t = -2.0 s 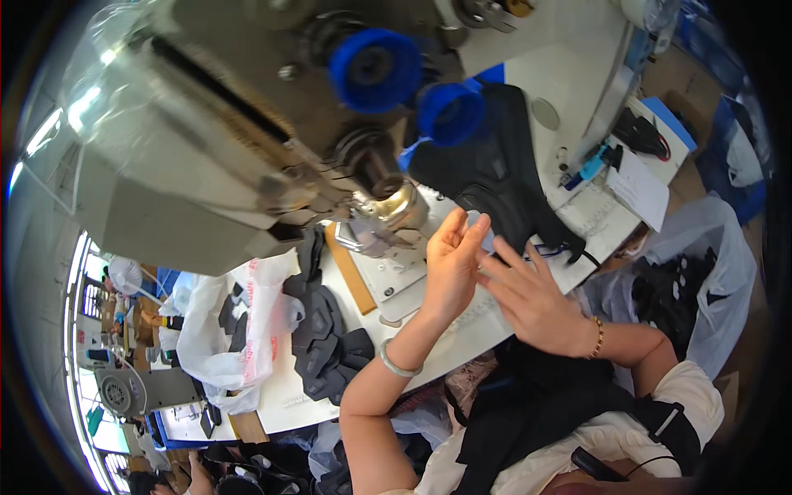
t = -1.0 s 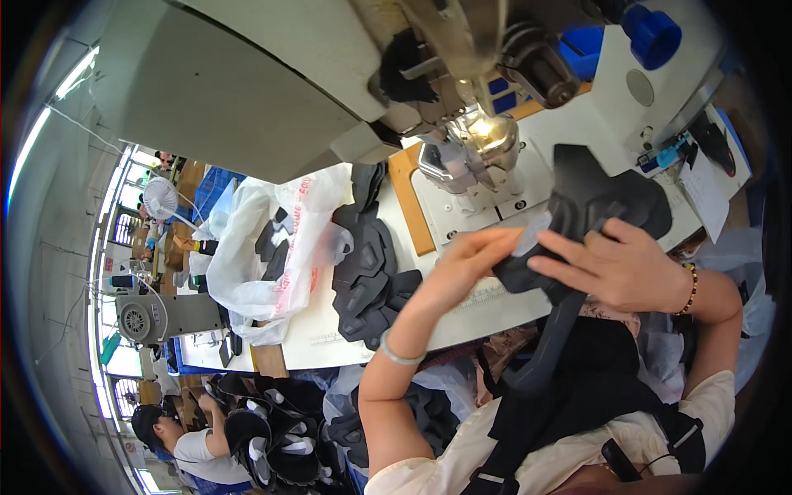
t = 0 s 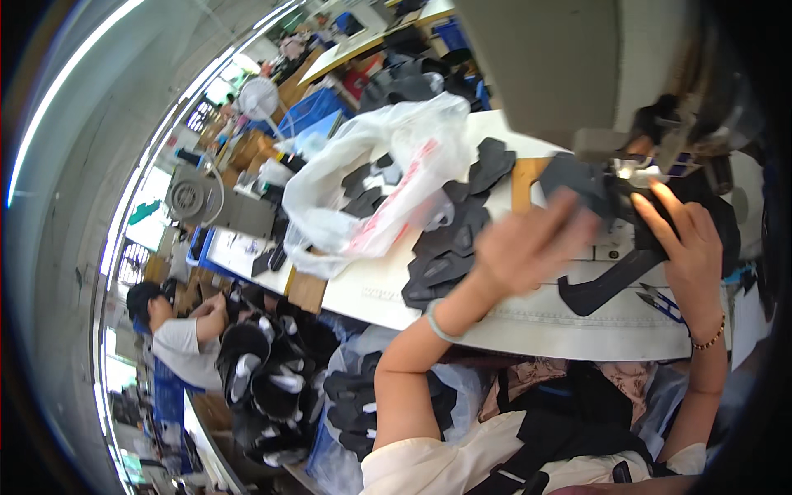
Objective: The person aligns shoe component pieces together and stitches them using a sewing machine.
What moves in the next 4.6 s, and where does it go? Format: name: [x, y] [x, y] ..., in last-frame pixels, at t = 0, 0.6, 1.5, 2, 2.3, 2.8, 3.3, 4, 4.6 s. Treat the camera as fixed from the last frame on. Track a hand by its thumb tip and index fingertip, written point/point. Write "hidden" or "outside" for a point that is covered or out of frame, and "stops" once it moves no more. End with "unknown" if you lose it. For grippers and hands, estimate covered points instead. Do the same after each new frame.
dark gray molded shoe overlay: [572, 192] [609, 246] [612, 255] [609, 257] [607, 250] [607, 243] [605, 243] [600, 237] [589, 203]
left hand: [559, 227]/[574, 207] [586, 257]/[616, 223] [581, 251]/[614, 222] [576, 247]/[605, 216] [571, 242]/[603, 205] [575, 244]/[600, 202] [571, 238]/[609, 197] [566, 244]/[598, 199] [588, 212]/[595, 183]
right hand: [665, 239]/[645, 197] [661, 238]/[641, 200] [664, 237]/[647, 210] [660, 236]/[646, 209] [661, 234]/[645, 203] [660, 230]/[644, 202] [660, 231]/[644, 200] [658, 221]/[642, 195] [661, 222]/[647, 191]

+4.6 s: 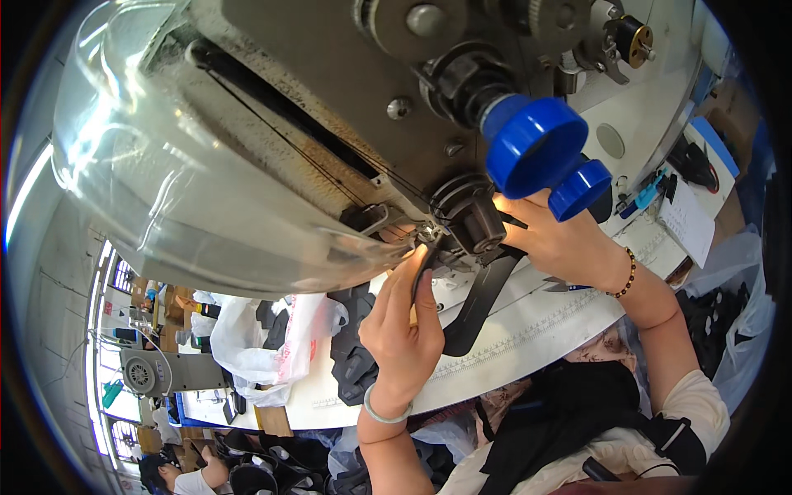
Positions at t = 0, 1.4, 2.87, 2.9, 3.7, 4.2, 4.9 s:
large black shoe upper panel: [510, 235] [539, 237] [516, 284] [516, 284] [495, 298] stops
dark gray molded shoe overlay: [421, 275] [453, 265] [443, 265] [443, 265] [434, 266] [423, 258] [424, 261]
left hand: [427, 279]/[418, 254] [440, 298]/[447, 252] [441, 282]/[445, 248] [441, 281]/[445, 248] [421, 303]/[437, 260] [417, 284]/[424, 253] [424, 289]/[436, 259]
right hand: [516, 236]/[480, 224] [509, 266]/[482, 235] [507, 246]/[501, 215] [506, 243]/[500, 215] [496, 261]/[480, 231] [489, 249]/[469, 219] [488, 254]/[472, 225]

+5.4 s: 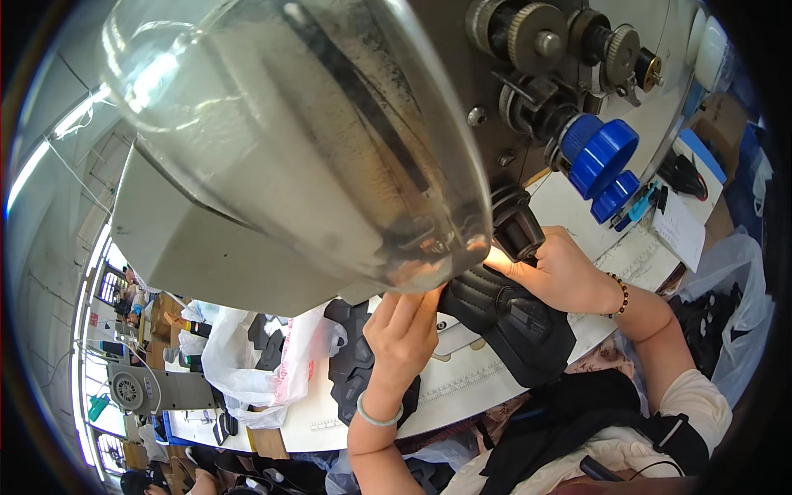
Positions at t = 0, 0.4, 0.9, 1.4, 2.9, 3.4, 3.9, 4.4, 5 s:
large black shoe upper panel: [504, 312] [502, 306] [492, 304] [513, 267] [524, 242] [527, 242] [502, 243] [500, 243] [474, 259]
dark gray molded shoe overlay: [433, 275] [432, 270] [425, 268] [431, 269] [420, 274] [420, 277] [416, 286] stops
left hand: [427, 296]/[438, 274] [425, 295]/[437, 271] [417, 292]/[426, 270] [417, 288]/[425, 267] [425, 290]/[419, 279] [421, 294]/[422, 275] [408, 314]/[424, 275] [407, 314]/[421, 278] [416, 304]/[439, 275]
right hand: [492, 265]/[481, 232] [491, 260]/[482, 234] [485, 258]/[478, 233] [470, 339]/[454, 290] [499, 302]/[473, 272] [497, 298]/[473, 272] [497, 268]/[479, 254] [500, 265]/[480, 254] [493, 255]/[481, 252]

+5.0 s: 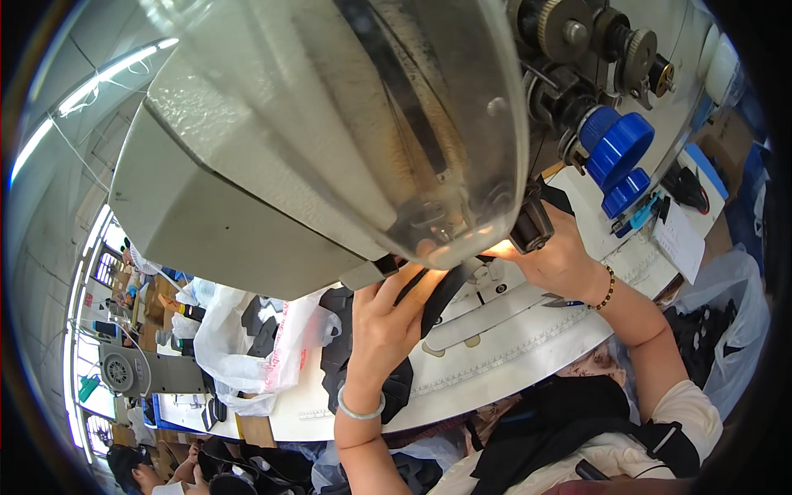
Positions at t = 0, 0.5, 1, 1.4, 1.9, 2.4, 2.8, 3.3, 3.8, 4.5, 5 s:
large black shoe upper panel: [476, 254] [464, 267] [461, 267] [458, 265] [446, 276] [440, 283] [463, 290] [468, 288] [480, 287] [467, 285] [460, 290]
dark gray molded shoe overlay: [415, 278] [421, 279] [420, 274] [422, 270] [418, 276] [417, 283] [428, 292] [435, 290] [439, 286] [426, 281] [424, 284]
left hand: [415, 296]/[440, 268] [421, 299]/[451, 264] [425, 299]/[453, 265] [421, 289]/[443, 259] [421, 290]/[442, 258] [418, 299]/[430, 262] [437, 311]/[446, 264] [445, 298]/[452, 264] [460, 287]/[454, 258] [438, 279]/[433, 265] [437, 310]/[453, 286]
right hand: [496, 251]/[484, 247] [501, 241]/[489, 240] [491, 243]/[485, 240] [496, 235]/[478, 234] [504, 233]/[482, 228] [501, 224]/[487, 215] [501, 234]/[482, 213] [493, 267]/[470, 249] [497, 251]/[476, 239] [490, 195]/[502, 220] [492, 307]/[486, 295]

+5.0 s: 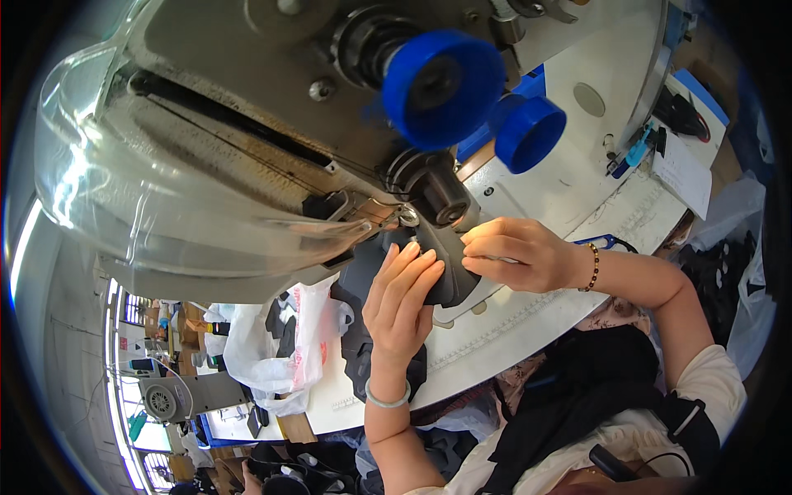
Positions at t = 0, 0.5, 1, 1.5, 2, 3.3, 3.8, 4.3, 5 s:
large black shoe upper panel: [443, 262] [436, 250] [439, 245] [441, 239] [435, 237] [426, 233] [432, 231] [424, 229] [412, 232]
dark gray molded shoe overlay: [406, 262] [401, 258] [406, 260] [409, 254] [404, 246] [397, 238] [403, 240] [390, 246] hidden
left hand: [425, 286]/[434, 260] [432, 273]/[440, 256] [439, 278]/[443, 261] [428, 273]/[437, 250] [416, 268]/[424, 243] [415, 258]/[421, 237] [414, 261]/[416, 242] [425, 258]/[421, 242] [420, 258]/[425, 248]
right hand: [480, 275]/[469, 263] [476, 267]/[466, 260] [478, 260]/[469, 261] [477, 258]/[465, 252] [470, 253]/[455, 247] [467, 255]/[446, 245] [465, 246]/[451, 241] stops

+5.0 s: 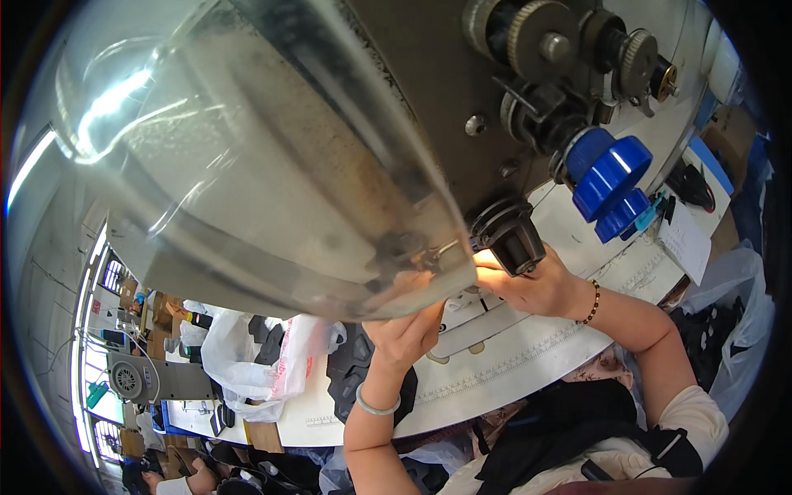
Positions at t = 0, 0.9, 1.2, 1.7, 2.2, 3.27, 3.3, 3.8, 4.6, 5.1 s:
large black shoe upper panel: [433, 266] [414, 265] [408, 265] [404, 259] [410, 264] [419, 318] [418, 319] [433, 314] [435, 320] [429, 323]
left hand: [435, 293]/[444, 284] [439, 281]/[435, 276] [443, 281]/[435, 273] [448, 276]/[437, 268] [449, 280]/[442, 274] [426, 275]/[417, 261] [425, 276]/[417, 261] [439, 275]/[418, 261] [440, 282]/[423, 265] [435, 276]/[415, 259]
right hand: [483, 287]/[471, 281] [459, 203]/[454, 197] [442, 210]/[443, 203] [447, 219]/[448, 210] [446, 219]/[449, 213] [451, 231]/[426, 213] [450, 232]/[424, 212] [468, 227]/[451, 212] [443, 200]/[433, 201] [453, 222]/[437, 208]

